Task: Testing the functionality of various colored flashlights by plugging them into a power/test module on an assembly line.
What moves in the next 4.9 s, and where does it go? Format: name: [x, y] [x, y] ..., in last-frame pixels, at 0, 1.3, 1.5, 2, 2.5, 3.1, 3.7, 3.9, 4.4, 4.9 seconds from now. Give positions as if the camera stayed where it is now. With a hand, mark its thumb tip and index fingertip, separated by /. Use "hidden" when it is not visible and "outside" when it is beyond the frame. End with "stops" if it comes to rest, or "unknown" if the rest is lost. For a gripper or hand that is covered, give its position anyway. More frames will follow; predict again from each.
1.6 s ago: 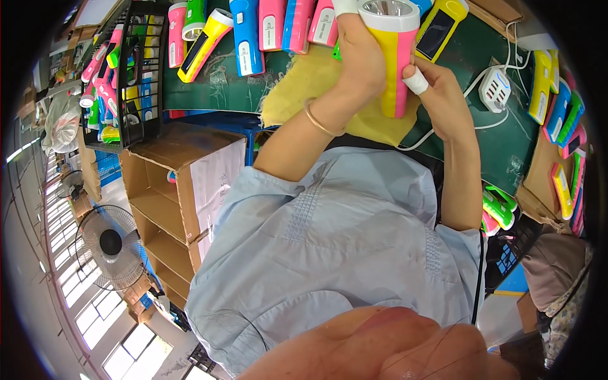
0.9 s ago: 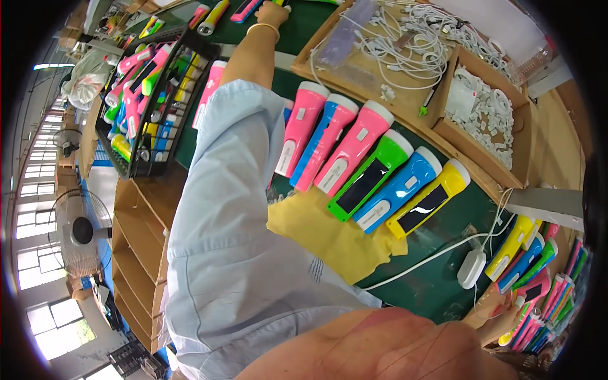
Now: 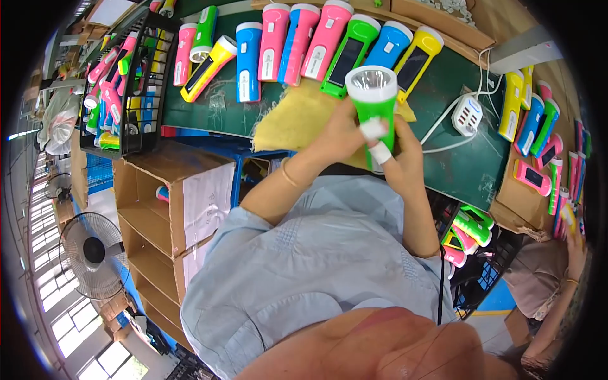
green and yellow flashlight: [374, 114] [351, 94] [360, 111] [369, 123] [362, 125] [385, 154] [380, 131] [381, 127] [369, 116] [391, 122]
white USB charging cable: [437, 125] [405, 159] [394, 167] [398, 164] [405, 163] [432, 135] [396, 169] [395, 168] [406, 160] [393, 170]
left hand: [386, 119]/[386, 96] [372, 37]/[391, 38] [387, 61]/[398, 54] [368, 54]/[389, 62] [356, 109]/[381, 97] [383, 171]/[385, 120] [392, 144]/[381, 100] [393, 140]/[378, 96] [387, 92]/[378, 62] [363, 57]/[397, 77]
right hand: [373, 140]/[385, 115] [414, 118]/[416, 111] [404, 110]/[399, 102] [398, 141]/[393, 137] [366, 181]/[387, 142] [416, 153]/[411, 156] [400, 135]/[401, 134] [400, 131]/[405, 135] [438, 154]/[432, 125] [387, 128]/[380, 109]

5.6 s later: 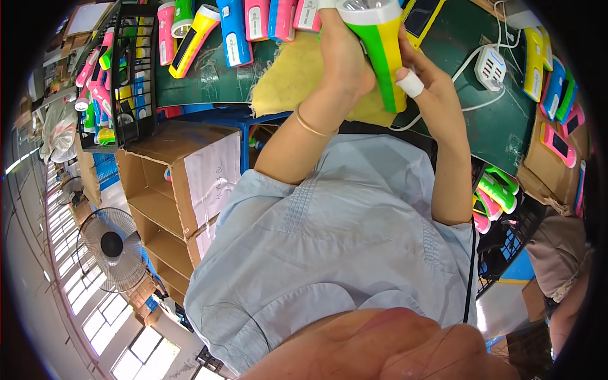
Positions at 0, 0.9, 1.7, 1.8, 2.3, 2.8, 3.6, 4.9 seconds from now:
green and yellow flashlight: [382, 47] hidden [564, 170] stops
blue and pink flashlight: hidden hidden [488, 128] [415, 69] [394, 51] [392, 19] [377, 60] [390, 78]
white USB charging cable: [414, 122] [452, 72] [452, 72] [452, 72] [448, 90] [435, 103] [402, 126] [414, 122]
left hand: outside/[391, 17] outside [396, 115]/[407, 81] [399, 97]/[400, 57] [404, 18]/[417, 32] outside outside/[393, 14] [410, 113]/[384, 54]

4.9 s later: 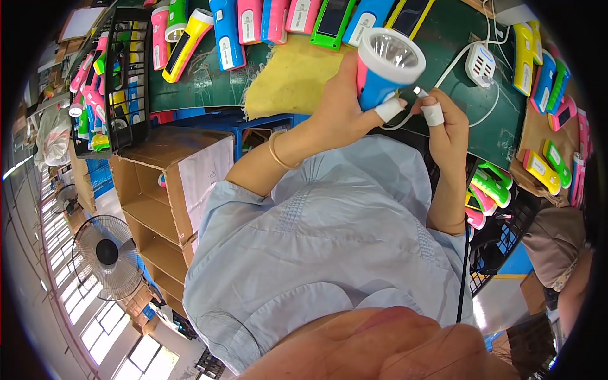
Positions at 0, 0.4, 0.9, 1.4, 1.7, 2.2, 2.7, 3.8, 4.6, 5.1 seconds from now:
blue and pink flashlight: [383, 76] [381, 73] [379, 66] [379, 65] [399, 107] [399, 116] [380, 80] [417, 52] [547, 171] [547, 171]
yellow and pink flashlight: hidden hidden hidden hidden hidden hidden hidden hidden outside [361, 59]
white USB charging cable: [407, 119] [408, 118] [402, 122] [423, 106] [427, 28] [419, 33] [416, 110] [401, 123] [417, 106] [402, 119]
left hand: [403, 109]/[376, 53] [397, 87]/[384, 41] [400, 85]/[374, 48] [399, 65]/[393, 44] [421, 122]/[417, 101] [422, 135]/[420, 124] [404, 74]/[401, 64] outside outside [381, 48]/[384, 36]
right hand: [422, 101]/[417, 109] [422, 86]/[418, 91] [402, 74]/[409, 81] [465, 61]/[450, 35] [428, 43]/[405, 46] [433, 63]/[405, 62] [425, 63]/[413, 51] [438, 68]/[419, 59] [497, 76]/[430, 47] [399, 97]/[401, 77]

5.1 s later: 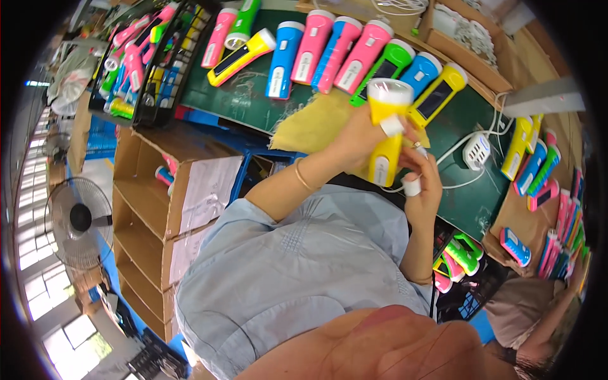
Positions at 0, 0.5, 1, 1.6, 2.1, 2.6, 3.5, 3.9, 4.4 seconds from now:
yellow and pink flashlight: [388, 131] [427, 131] [391, 97] [428, 139] [416, 200] [415, 156] [419, 140] [456, 162] [447, 129]
white USB charging cable: [404, 186] [417, 179] [417, 179] [409, 181] [446, 161] [413, 184] [403, 190] [404, 195] [435, 178]
white multi-port USB charger: [476, 151] [476, 151] [476, 151] [476, 151] [476, 151] [476, 151] [476, 151] [477, 146] [479, 139]
left hand: [407, 128]/[410, 117] [425, 107]/[427, 114] [421, 61]/[387, 26] [417, 86]/[429, 89] [399, 216]/[427, 188] [398, 181]/[396, 128] [410, 157]/[400, 108] [427, 132]/[429, 103] [438, 139]/[436, 120]
right hand: [406, 169]/[411, 152] [443, 175]/[436, 166] [443, 151]/[440, 142] [393, 189]/[396, 170] [385, 179]/[398, 154] [430, 180]/[426, 182] [416, 151]/[418, 152] [453, 193]/[444, 179] [485, 208]/[480, 192]

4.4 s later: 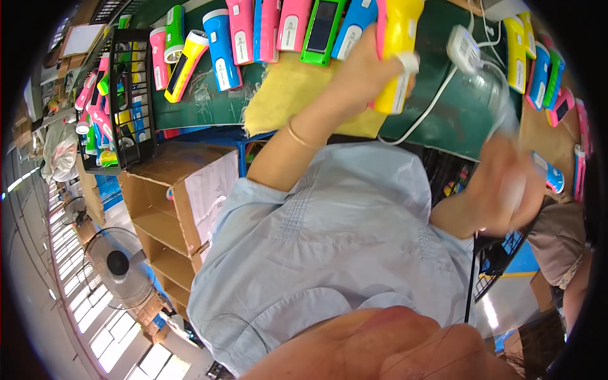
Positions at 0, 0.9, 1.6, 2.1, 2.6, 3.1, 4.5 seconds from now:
yellow and pink flashlight: [397, 49] [556, 93] [560, 145] [560, 145] [560, 145] hidden hidden
yellow and pink flashlight: hidden hidden [434, 47] [359, 76] [371, 76] [337, 49] [355, 72]
white USB charging cable: [427, 110] [438, 98] [438, 98] [438, 98] [416, 131] [411, 132] [426, 117]
white multi-port USB charger: [464, 49] [442, 49] stops
left hand: [414, 65]/[405, 44] outside [364, 62]/[388, 97] [377, 67]/[376, 54] [380, 45]/[393, 48] outside [319, 17]/[357, 20]
right hand: [497, 134]/[485, 114] [535, 102]/[540, 117] [411, 58]/[405, 43] [404, 109]/[402, 84] [423, 108]/[421, 84] [438, 86]/[424, 70] [375, 153]/[370, 136]

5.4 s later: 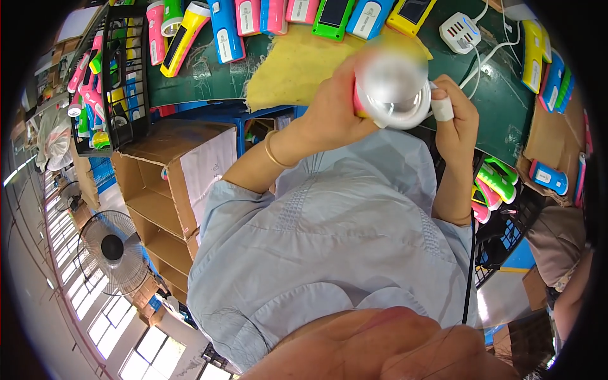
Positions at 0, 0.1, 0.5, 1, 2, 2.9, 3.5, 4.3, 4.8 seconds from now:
yellow and pink flashlight: [389, 90] [379, 64] [385, 64] [394, 48] [410, 93] [378, 47] [572, 130] [570, 159] [570, 159]
white USB charging cable: [460, 85] [420, 121] [411, 124] [458, 89] [475, 70] [453, 94] [451, 112] [451, 112] [416, 118]
left hand: [386, 117]/[375, 55] [391, 101]/[371, 43] [406, 90]/[377, 38] [412, 82]/[376, 21] [416, 100]/[409, 63] [373, 50]/[392, 20] outside outside [421, 60]/outside
right hand: [430, 92]/[425, 99] [438, 96]/[434, 105] [407, 80]/[418, 86] [401, 77]/[413, 79] [451, 89]/[445, 64] [385, 89]/[414, 69] [566, 131]/[571, 146] [479, 55]/[483, 30] [388, 55]/[384, 14]

